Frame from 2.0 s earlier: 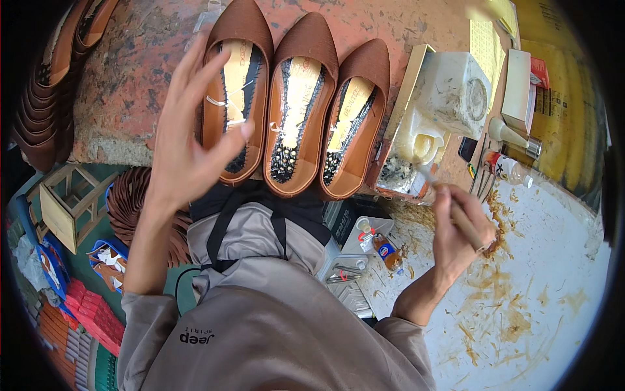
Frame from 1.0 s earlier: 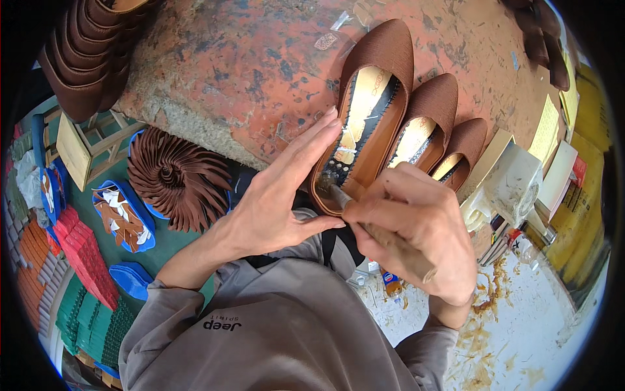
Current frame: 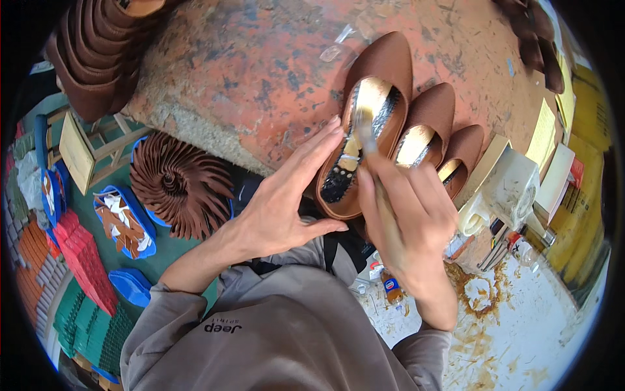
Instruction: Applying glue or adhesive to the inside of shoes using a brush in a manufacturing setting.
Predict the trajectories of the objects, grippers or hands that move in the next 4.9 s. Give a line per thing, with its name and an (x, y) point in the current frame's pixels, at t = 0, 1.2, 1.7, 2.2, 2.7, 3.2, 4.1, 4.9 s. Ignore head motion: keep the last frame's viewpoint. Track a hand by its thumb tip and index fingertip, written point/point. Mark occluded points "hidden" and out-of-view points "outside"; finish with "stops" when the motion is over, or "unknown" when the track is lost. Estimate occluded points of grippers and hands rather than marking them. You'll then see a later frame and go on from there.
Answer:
wooden-handled glue brush: (379, 186) (517, 240) (512, 219) (499, 250) (504, 262) (434, 213) (490, 268) (486, 276)
brown pointed flat shoe: (366, 122) outside hidden hidden hidden hidden hidden hidden
brown pointed flat shoe: (423, 135) outside hidden hidden hidden hidden hidden hidden
brown pointed flat shoe: (459, 164) (529, 26) hidden hidden hidden hidden hidden hidden
nested stack of brown shoes: hidden outside outside (294, 23) (238, 17) stops
brown pointed flat shoe: hidden hidden hidden hidden (333, 53) (358, 39) (339, 114) (350, 127)
brown pointed flat shoe: hidden hidden hidden hidden (375, 85) (397, 93) (375, 132) (381, 139)
brown pointed flat shoe: hidden hidden hidden hidden (479, 110) (458, 158) (430, 180) (437, 187)
left hand: (340, 226)/(340, 129) (493, 92)/(474, 42) unknown
right hand: (370, 176)/(377, 161) (529, 251)/(520, 242) (521, 233)/(515, 222) (509, 257)/(505, 248) (512, 272)/(514, 244) (417, 197)/(448, 193) (488, 258)/(491, 257) (483, 262)/(483, 263)

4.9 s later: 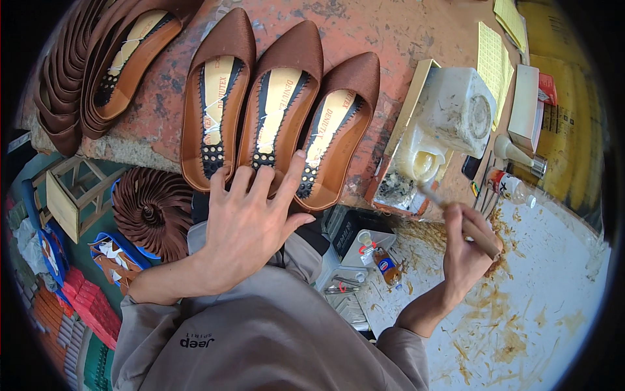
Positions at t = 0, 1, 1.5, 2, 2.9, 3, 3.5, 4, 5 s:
wooden-handled glue brush: (463, 223) (380, 185) (371, 194) (465, 197) (463, 227) (409, 207) (310, 202) (318, 137) (456, 209)
brown pointed flat shoe: (217, 103) (219, 98) (218, 98) (217, 97) (216, 96) (220, 96) (212, 94) (214, 93) (218, 119)
brown pointed flat shoe: (279, 108) (283, 104) (281, 105) (279, 109) (285, 113) (289, 114) (289, 110) (288, 112) (271, 96)
left hand: (304, 219)/(300, 152) (303, 222)/(300, 154) (299, 221)/(301, 154) (252, 210)/(246, 161) (258, 211)/(244, 144) (262, 210)/(244, 145) (262, 211)/(242, 142) (260, 211)/(243, 144) (228, 58)/(254, 33)
right hand: (452, 207)/(454, 209) (354, 172)/(357, 160) (348, 166)/(352, 151) (455, 180)/(455, 177) (469, 231)/(467, 221) (415, 208)/(430, 184) (297, 199)/(282, 178) (312, 115)/(310, 98) (451, 191)/(449, 187)

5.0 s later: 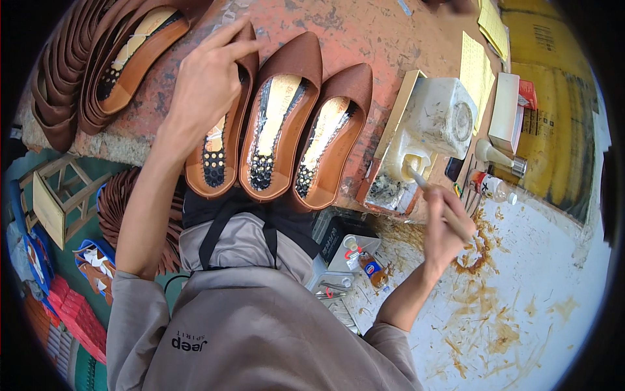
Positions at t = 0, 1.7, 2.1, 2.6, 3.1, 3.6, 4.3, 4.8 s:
wooden-handled glue brush: (441, 206) (258, 142) (246, 152) (338, 164) (484, 175) (467, 189) (447, 196) (446, 214)
brown pointed flat shoe: (220, 122) (222, 109) (222, 108) (224, 108) (164, 37) hidden hidden hidden
brown pointed flat shoe: (277, 115) (277, 115) (277, 115) (277, 115) (267, 14) hidden hidden hidden
brown pointed flat shoe: (329, 135) (329, 135) (329, 135) (329, 135) (340, 38) hidden hidden hidden
brown pointed flat shoe: hidden hidden hidden hidden hidden hidden (111, 61) (174, 77)
brown pointed flat shoe: hidden hidden hidden hidden hidden hidden (190, 93) (247, 93)
left hand: (230, 64)/(256, 41) (236, 203)/(193, 120) (235, 207)/(193, 125) (259, 231)/(257, 209) (297, 171)/(253, 119) unknown
right hand: (435, 190)/(434, 187) (248, 150)/(233, 136) (239, 149)/(234, 134) (299, 129)/(311, 117) (498, 173)/(489, 161) (476, 177)/(470, 163) (454, 197)/(464, 171) (444, 205)/(448, 198)

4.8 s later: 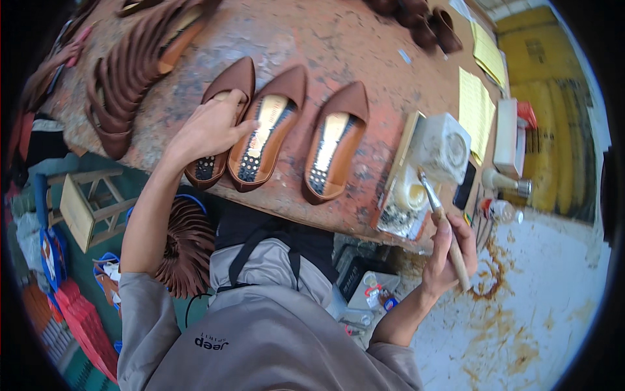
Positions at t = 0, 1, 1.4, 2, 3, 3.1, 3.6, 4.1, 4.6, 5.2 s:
wooden-handled glue brush: (446, 230) (447, 236) (446, 240) (371, 191) (340, 206) (349, 217) (454, 223) (437, 239) (440, 223) (306, 208)
brown pointed flat shoe: (221, 117) (247, 123) (247, 123) (245, 131) (243, 125) (245, 123) (240, 126) (238, 140) (236, 139) (231, 135)
brown pointed flat shoe: (266, 129) (266, 129) (266, 129) (288, 135) (288, 134) (289, 134) (283, 143) (284, 149) (284, 148) (281, 144)
brown pointed flat shoe: (334, 142) (327, 166) (330, 159) stops
left hand: (239, 119)/(239, 102) (333, 132)/(350, 117) (311, 219)/(306, 160) (309, 232)/(304, 173) (307, 233)/(305, 177) (307, 232)/(307, 177) (272, 223)/(265, 184) (266, 223)/(260, 182) (274, 226)/(253, 169) (276, 229)/(256, 172)
right hand: (444, 222)/(447, 216) (437, 223)/(443, 220) (434, 223)/(439, 221) (358, 191)/(361, 179) (341, 197)/(343, 181) (337, 206)/(340, 191) (445, 210)/(445, 211) (435, 224)/(439, 222) (445, 226)/(447, 221) (298, 214)/(291, 200)

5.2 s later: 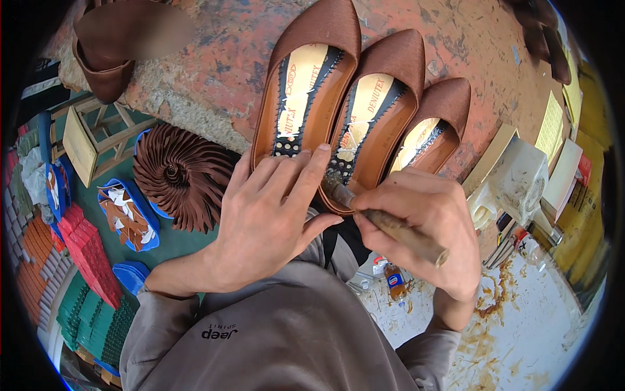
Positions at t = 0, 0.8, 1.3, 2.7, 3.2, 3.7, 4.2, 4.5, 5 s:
wooden-handled glue brush: (386, 223) (389, 220) (509, 267) (450, 228) (377, 214) (369, 192) (439, 246) (520, 226) (526, 252)
brown pointed flat shoe: (305, 88) (307, 86) (323, 93) (347, 127) (340, 121) (345, 121) (347, 111) (350, 123) hidden
brown pointed flat shoe: (374, 119) (377, 118) (414, 131) (414, 131) (414, 131) (414, 131) (414, 131) (413, 139) hidden
brown pointed flat shoe: (430, 135) (430, 135) (430, 135) (430, 135) (430, 135) (430, 135) (430, 135) (445, 174) hidden
left hand: (330, 224)/(325, 146) (327, 223)/(327, 148) (300, 196)/(321, 160) (319, 219)/(317, 133) (316, 221)/(309, 127) (318, 222)/(317, 134) (317, 227)/(324, 192) (386, 229)/(399, 209) unknown
right hand: (371, 225)/(369, 205) (368, 203)/(373, 182) (513, 248)/(510, 246) (448, 227)/(462, 205) (363, 214)/(350, 195) (360, 182)/(365, 166) (417, 209)/(433, 194) (529, 222)/(525, 208) (538, 265)/(534, 245)

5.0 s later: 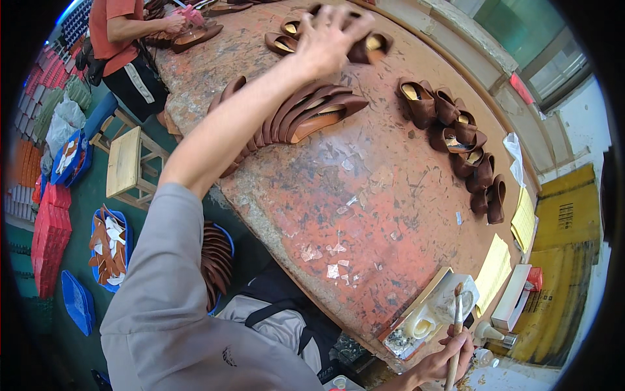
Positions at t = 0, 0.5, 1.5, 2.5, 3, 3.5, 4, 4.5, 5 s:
wooden-handled glue brush: (456, 332) (446, 337) (432, 350) (434, 366) (384, 326) (388, 317) (385, 313) (431, 350) (435, 365)
brown pointed flat shoe: (371, 47) (360, 41) hidden hidden hidden hidden hidden hidden hidden
brown pointed flat shoe: hidden (326, 109) (363, 243) (351, 262) stops
brown pointed flat shoe: (327, 117) (346, 126) (389, 271) (378, 287) stops
left hand: (339, 46)/(367, 19) (317, 119)/(320, 113) (347, 299)/(359, 280) (329, 331)/(347, 291) (332, 332)/(348, 291) (330, 332)/(347, 292) (328, 330)/(348, 293) (321, 323)/(348, 293) (320, 322)/(349, 293)
right hand: (466, 336)/(464, 329) (453, 337)/(454, 331) (430, 339)/(433, 338) (433, 356)/(433, 359) (378, 316)/(382, 312) (378, 305)/(386, 299) (384, 299)/(390, 293) (430, 340)/(430, 341) (434, 352)/(436, 352)

